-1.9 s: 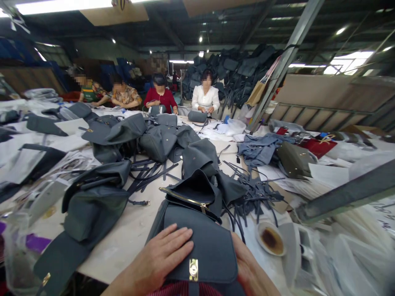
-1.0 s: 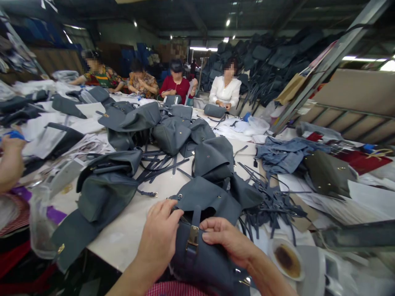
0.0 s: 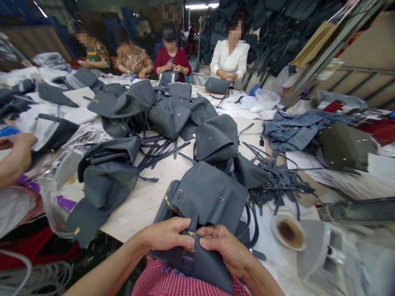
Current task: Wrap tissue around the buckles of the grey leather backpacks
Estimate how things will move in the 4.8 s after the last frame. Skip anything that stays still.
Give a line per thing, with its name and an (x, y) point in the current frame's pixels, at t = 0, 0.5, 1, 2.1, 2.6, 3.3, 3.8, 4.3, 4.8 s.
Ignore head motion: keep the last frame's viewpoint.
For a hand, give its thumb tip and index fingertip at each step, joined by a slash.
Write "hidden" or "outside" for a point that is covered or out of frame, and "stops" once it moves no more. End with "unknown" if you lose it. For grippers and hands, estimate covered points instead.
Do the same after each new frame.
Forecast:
left hand: (194, 245)/(192, 244) (197, 252)/(203, 253) (198, 253)/(199, 257) (196, 248)/(189, 254) (194, 245)/(200, 251) (187, 252)/(208, 252) (187, 245)/(181, 241) (183, 239)/(185, 236) (185, 238)/(188, 249)
right hand: (200, 247)/(196, 240) (200, 250)/(194, 244) (198, 251)/(194, 246) (201, 253)/(194, 247) (195, 254)/(196, 251) (188, 244)/(194, 248) (196, 250)/(192, 248) (199, 248)/(193, 246) (195, 245)/(191, 246)

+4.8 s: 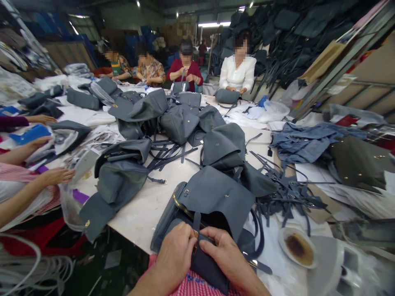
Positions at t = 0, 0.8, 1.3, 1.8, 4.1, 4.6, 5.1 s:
grey leather backpack with wrapped handle: (167, 219) (167, 219) (167, 219) (167, 219) (196, 231) (199, 210) (219, 216)
left hand: (191, 236)/(194, 246) (190, 239)/(194, 246) (186, 230)/(191, 239) (194, 235)/(194, 245) unknown
right hand: (201, 243)/(197, 244) (202, 240)/(196, 243) (204, 239)/(198, 242) (203, 240)/(198, 244) (238, 237)/(233, 239) (210, 227)/(215, 229) (259, 210)/(258, 223)

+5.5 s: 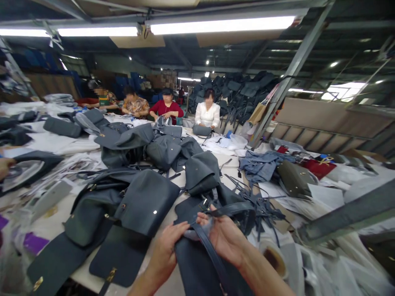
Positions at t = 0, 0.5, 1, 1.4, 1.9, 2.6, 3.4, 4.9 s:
grey leather backpack with wrapped handle: (207, 251) (187, 226) (187, 222) (186, 219) (185, 217) (189, 225) stops
left hand: (183, 243)/(190, 228) (171, 209)/(172, 207) (171, 205)/(172, 202) (171, 202)/(171, 203) (159, 224)/(166, 217) (189, 245)/(179, 234) (186, 248)/(180, 235) (182, 249)/(177, 245)
right hand: (207, 203)/(202, 213) (212, 233)/(211, 253) (218, 243)/(219, 248) (212, 232)/(210, 241) (199, 220)/(192, 220) (198, 229)/(189, 227) (198, 230)/(190, 229) (195, 232)/(188, 231)

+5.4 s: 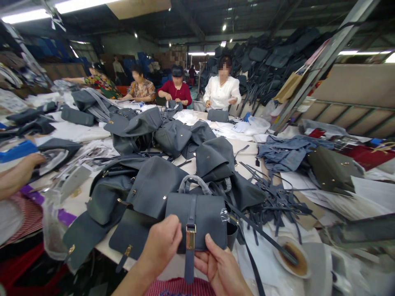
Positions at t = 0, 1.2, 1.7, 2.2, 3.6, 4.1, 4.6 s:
grey leather backpack with wrapped handle: (196, 224) (198, 223) (196, 224) (197, 224) (202, 230) (198, 228) (194, 226)
left hand: (173, 221)/(174, 228) (162, 218)/(166, 226) (187, 242)/(182, 255) (174, 218)/(174, 228) (192, 238)/(193, 238) (175, 256)/(174, 263) (228, 255)/(239, 247)
right hand: (206, 232)/(198, 228) (204, 233)/(197, 228) (202, 236)/(195, 232) (198, 238)/(196, 237) (198, 225)/(197, 228) unknown

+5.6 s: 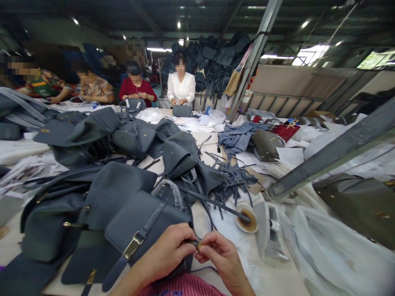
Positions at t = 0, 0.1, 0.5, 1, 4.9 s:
grey leather backpack with wrapped handle: (148, 237) (147, 237) (146, 238) (146, 239) (104, 221)
grey leather backpack with gold snap: (180, 155) (180, 155) (180, 155) (180, 155) (182, 217)
left hand: (193, 246)/(198, 253) (192, 249)/(197, 254) (192, 250)/(194, 256) (192, 249)/(191, 256) (105, 202)/(110, 201)
right hand: (199, 246)/(201, 247) (198, 247)/(201, 251) (198, 247)/(201, 247) (199, 248)/(202, 257) (198, 194)/(197, 195)

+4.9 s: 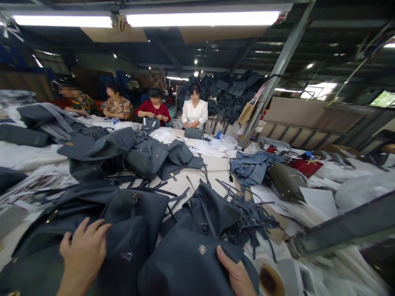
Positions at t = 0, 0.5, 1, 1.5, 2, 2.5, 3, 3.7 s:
grey leather backpack with wrapped handle: (105, 259) (75, 290) stops
grey leather backpack with gold snap: (191, 265) (199, 260) (201, 262) (195, 266) (195, 295) (198, 287) (192, 283) (193, 286)
left hand: (111, 235)/(116, 232) (190, 268)/(189, 280) outside (192, 292)/outside (176, 267)/outside (177, 259)/(173, 289) (172, 290)/(168, 289) (169, 286)/outside
right hand: (218, 245)/(214, 243) (211, 273)/(209, 263) (216, 259)/(213, 252) (204, 235)/(200, 232) (215, 294)/(206, 286) (187, 292)/outside outside (185, 292)/outside

